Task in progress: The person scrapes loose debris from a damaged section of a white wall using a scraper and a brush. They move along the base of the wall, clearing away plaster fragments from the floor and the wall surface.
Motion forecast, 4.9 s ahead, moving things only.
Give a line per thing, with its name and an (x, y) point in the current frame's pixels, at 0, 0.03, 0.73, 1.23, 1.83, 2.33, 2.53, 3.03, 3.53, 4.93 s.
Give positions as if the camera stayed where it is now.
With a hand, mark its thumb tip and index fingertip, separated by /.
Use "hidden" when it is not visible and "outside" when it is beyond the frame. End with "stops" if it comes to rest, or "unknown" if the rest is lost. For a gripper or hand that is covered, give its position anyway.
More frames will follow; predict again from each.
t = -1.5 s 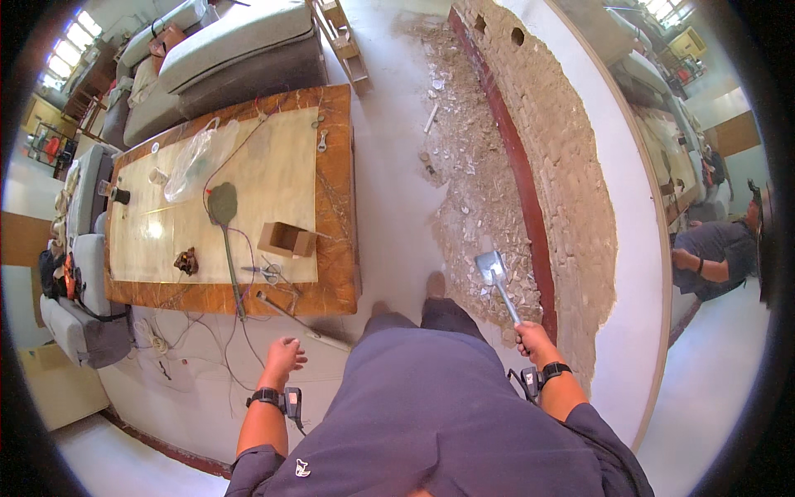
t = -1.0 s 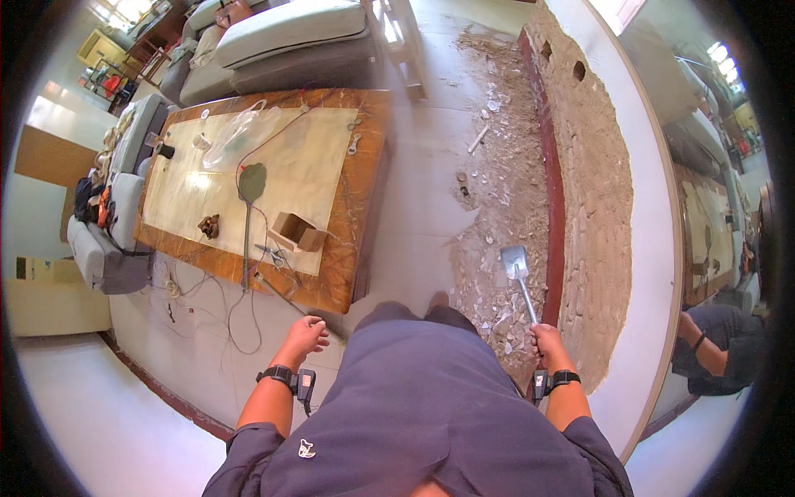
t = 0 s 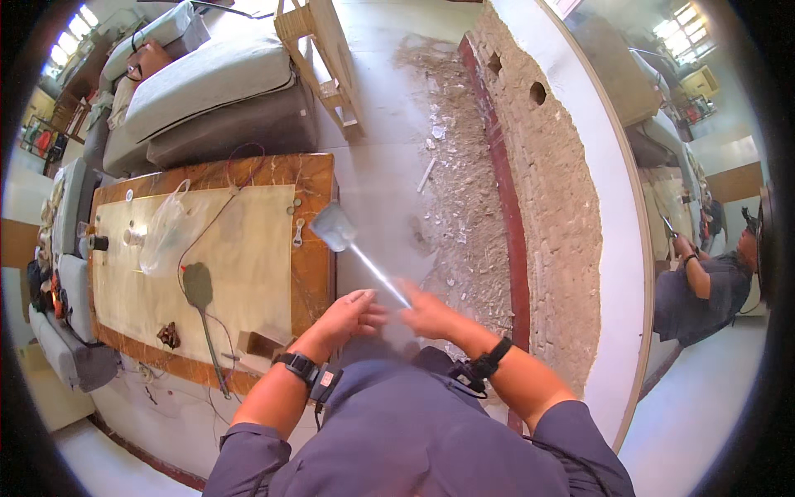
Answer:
long-handled metal scraper: (360, 256) (353, 256) (314, 263) (319, 262) (319, 251) (324, 240) (325, 234) (331, 221) (340, 223) (483, 283)
left hand: (370, 293)/(378, 299) (369, 286)/(377, 292) (343, 282)/(345, 281) (345, 283)/(348, 282) (349, 278)/(351, 275) (359, 276)/(360, 268) (363, 272)/(365, 263) (378, 267)/(379, 256) (387, 269)/(388, 260) (339, 306)/(338, 303)
right hand: (402, 309)/(394, 278) (396, 306)/(388, 272) (367, 313)/(363, 300) (371, 318)/(372, 313) (374, 316)/(373, 310) (378, 316)/(379, 308) (382, 312)/(382, 302) (392, 302)/(391, 292) (402, 307)/(401, 296) (500, 318)/(502, 325)

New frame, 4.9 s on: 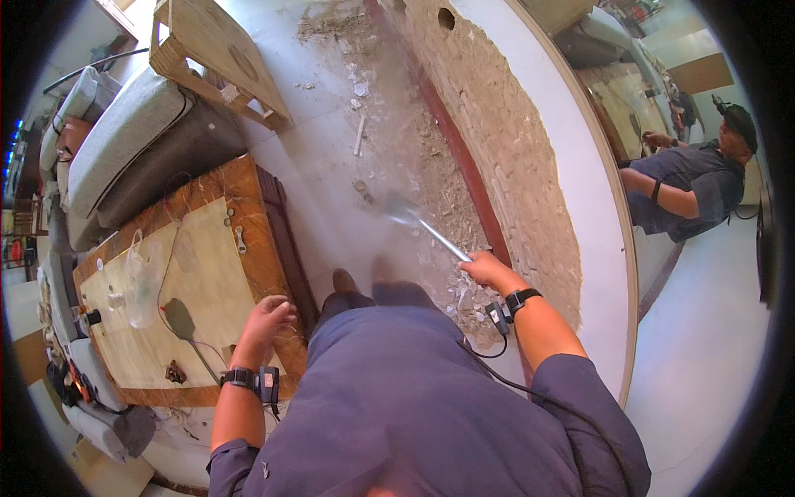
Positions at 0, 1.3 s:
long-handled metal scraper: (431, 231) (407, 275)
left hand: (286, 300)/(287, 296) (250, 410)/(241, 411)
right hand: (459, 264)/(465, 269) (444, 292)/(452, 297)

